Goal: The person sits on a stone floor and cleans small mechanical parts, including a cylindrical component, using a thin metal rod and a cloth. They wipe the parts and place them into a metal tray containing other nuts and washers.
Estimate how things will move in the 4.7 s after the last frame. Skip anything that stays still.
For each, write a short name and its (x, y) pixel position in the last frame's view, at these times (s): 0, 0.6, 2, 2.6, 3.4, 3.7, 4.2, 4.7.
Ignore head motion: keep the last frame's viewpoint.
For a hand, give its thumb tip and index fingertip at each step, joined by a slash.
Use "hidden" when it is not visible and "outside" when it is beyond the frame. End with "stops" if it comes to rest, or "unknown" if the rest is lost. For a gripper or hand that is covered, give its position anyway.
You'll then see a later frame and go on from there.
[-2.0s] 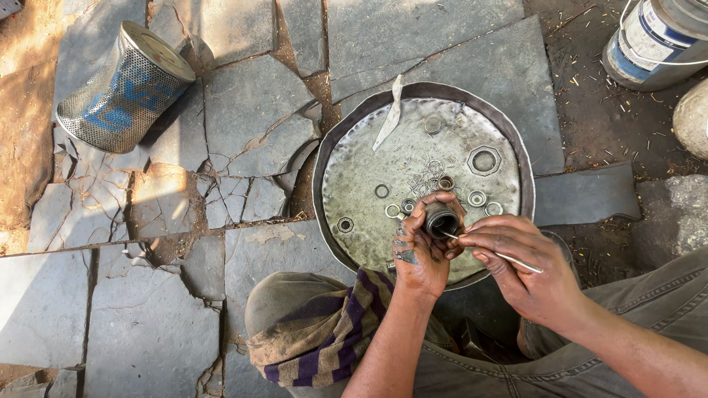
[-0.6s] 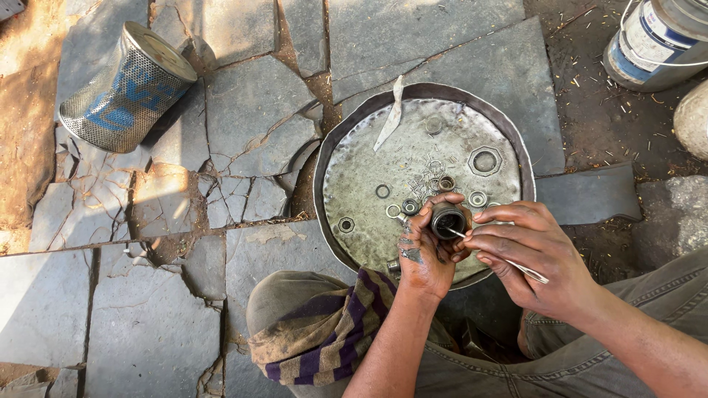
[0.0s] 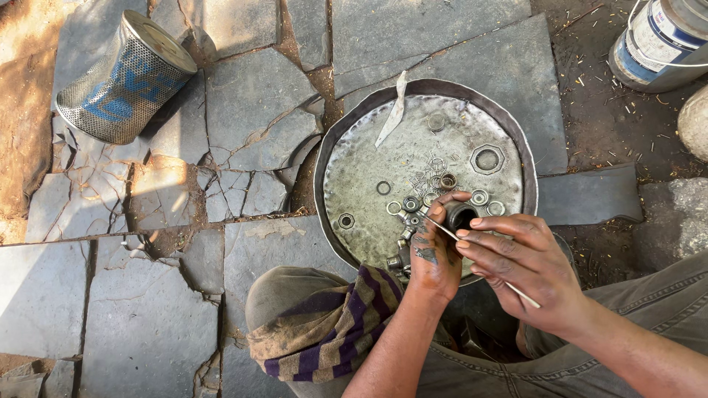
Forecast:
thin metal rod: (482, 262) (481, 258) (515, 241) (516, 238) (522, 242) (512, 258) (515, 260) (566, 201)
left hand: (436, 204)/(460, 197) (425, 203)/(453, 196) (426, 200)/(459, 204) (425, 198)/(471, 215) (451, 204)/(466, 212) (454, 205)/(462, 212) (452, 207)/(460, 211) (440, 195)/(463, 202)
right hand: (472, 268)/(459, 246) (470, 270)/(463, 242) (494, 242)/(489, 225) (498, 244)/(488, 224) (505, 247)/(497, 232) (503, 260)/(482, 245) (508, 263)/(486, 247) (544, 210)/(525, 196)

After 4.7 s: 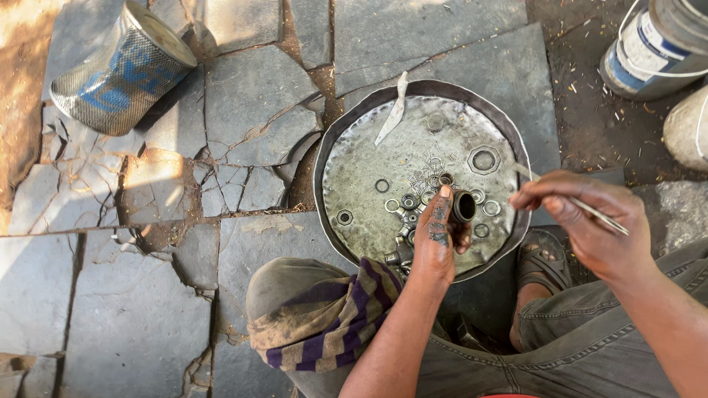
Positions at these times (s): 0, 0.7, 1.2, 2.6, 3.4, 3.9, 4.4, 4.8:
dark cylindrical metal cup: (462, 207) (456, 223) (379, 215) (326, 220) (370, 213) (372, 209) stops
thin metal rod: (571, 199) hidden hidden hidden hidden (502, 196) stops
left hand: (442, 191)/(463, 199) (422, 204)/(463, 217) (343, 203)/(389, 198) (291, 214)/(333, 199) (340, 203)/(375, 197) (342, 199)/(378, 194) (343, 201)/(379, 196) (347, 202)/(381, 198)
right hand: (549, 207)/(530, 193) (477, 218)/(474, 201) (486, 221)/(464, 205) (436, 173)/(443, 169) (498, 187)/(497, 190) (509, 183)/(505, 188) (522, 184)/(512, 194) (519, 189)/(511, 198)

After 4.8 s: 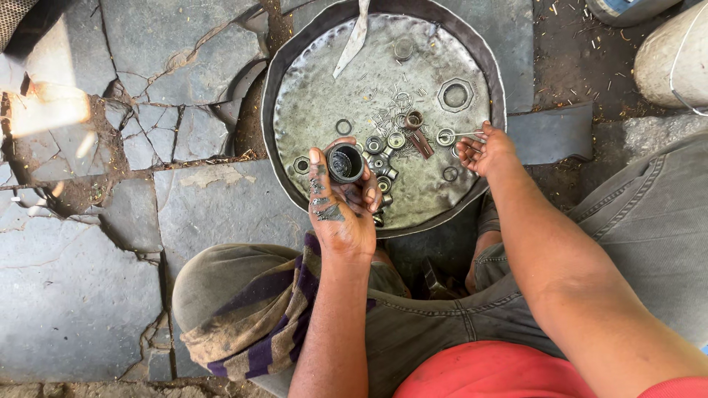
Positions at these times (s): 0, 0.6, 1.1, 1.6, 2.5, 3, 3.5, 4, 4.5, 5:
dark cylindrical metal cup: (344, 164) (353, 153) (325, 168) (357, 207) (420, 200) (424, 196) (426, 206) (427, 211) (421, 205) (422, 206)
thin metal rod: (465, 134) (474, 128) (487, 160) stops
purple and tan striped cloth: (260, 326) (260, 326) (260, 326) (312, 320) (295, 354) stops
left hand: (309, 153)/(348, 145) (319, 143)/(360, 135) (283, 167)/(330, 149) (374, 210)/(352, 182) (404, 183)/(422, 170) (414, 184)/(428, 179) (421, 179)/(436, 195) (421, 188)/(429, 203) (409, 183)/(428, 204) (406, 184)/(423, 210)
right hand: (485, 124)/(477, 134) (436, 140)/(440, 146) (367, 263)/(342, 235) (455, 278)/(459, 263) (423, 274)/(410, 208) (429, 280)/(406, 201) (432, 287)/(398, 215) (439, 291)/(399, 237) (450, 281)/(413, 241) (433, 274)/(406, 238)

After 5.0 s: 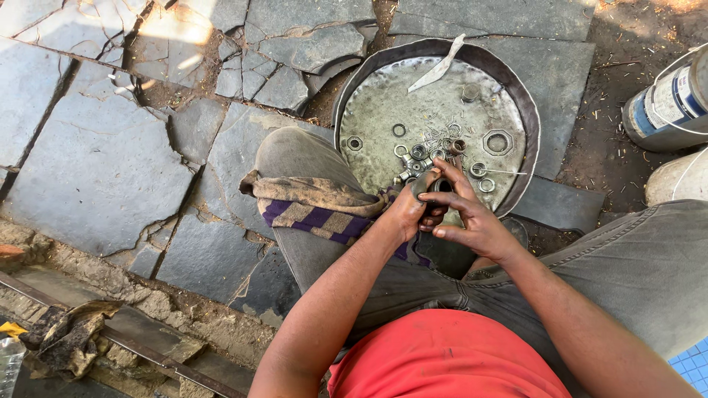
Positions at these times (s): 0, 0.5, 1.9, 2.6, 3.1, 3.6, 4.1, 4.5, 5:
dark cylindrical metal cup: (440, 190) (426, 185) (427, 188) (412, 182) (415, 182) (342, 149) (298, 176) (326, 174) (368, 181)
purple and tan striped cloth: (326, 210) (326, 210) (326, 210) (326, 210) (326, 210) (326, 210) (363, 210) (320, 210) (320, 210)
left hand: (435, 167)/(440, 194) (418, 162)/(426, 190) (420, 162)/(428, 193) (406, 157)/(419, 183) (405, 155)/(423, 179) (315, 119)/(354, 137) (272, 149)/(311, 162) (302, 145)/(337, 161) (351, 153)/(380, 170)
right hand: (433, 234)/(423, 200) (484, 186)/(469, 182) (496, 180)/(489, 179) outside outside (583, 193)/(565, 164) (411, 231)/(399, 206) (437, 222)/(431, 209) (423, 199)/(423, 223)

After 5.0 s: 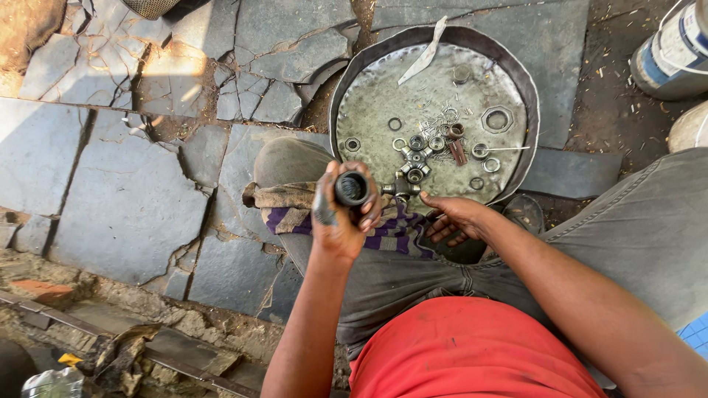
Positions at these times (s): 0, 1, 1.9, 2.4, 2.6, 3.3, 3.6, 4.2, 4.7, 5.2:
dark cylindrical metal cup: (352, 188) (416, 182) (416, 176) (414, 181) (416, 200) (432, 188) (431, 190) (431, 199) (437, 187) (425, 179)
left hand: (330, 163)/(362, 175) (415, 161)/(406, 160) (414, 168)/(408, 171) (419, 188)/(406, 174) (421, 182)/(404, 173) (424, 160)/(427, 189) (426, 165)/(427, 193) (430, 173)/(422, 204) (430, 172)/(425, 185) (418, 156)/(423, 182)
right hand: (423, 193)/(430, 217) (401, 194)/(400, 183) (415, 130)/(422, 125) (402, 191)/(402, 180) (413, 220)/(411, 212) (452, 181)/(444, 171) (441, 192)/(442, 180) (431, 199)/(442, 196) (436, 191)/(448, 190) (435, 188)/(435, 175)

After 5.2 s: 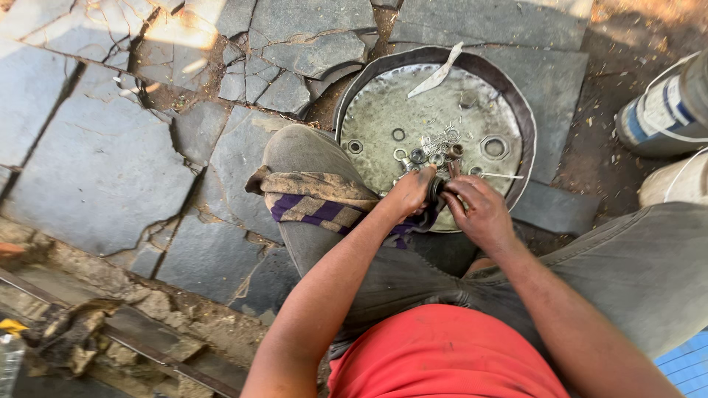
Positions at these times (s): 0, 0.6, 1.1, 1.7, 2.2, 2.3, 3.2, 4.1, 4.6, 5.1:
dark cylindrical metal cup: (435, 189) (434, 187) (433, 185) (433, 190) (444, 177) (439, 168) (433, 153) (422, 113) (432, 151) (440, 165)
purple and tan striped cloth: (323, 202) (323, 202) (323, 202) (323, 202) (323, 202) (323, 202) (330, 203) (401, 192) (540, 161) (470, 186)
left hand: (432, 166)/(432, 192) (428, 161)/(427, 171) (429, 161)/(427, 157) (442, 175)/(447, 164) (449, 193)/(456, 155) (448, 184)/(452, 150) (427, 160)/(435, 127) (409, 108)/(418, 93) (426, 132)/(438, 130) (449, 175)/(445, 155)
right hand: (447, 197)/(449, 184) (439, 207)/(436, 182) (433, 208)/(436, 182) (434, 213)/(436, 188) (447, 192)/(440, 187) (453, 184)/(447, 177) (414, 236)/(406, 206) (467, 179)/(462, 173) (536, 154)/(530, 143) (478, 187)/(478, 165)

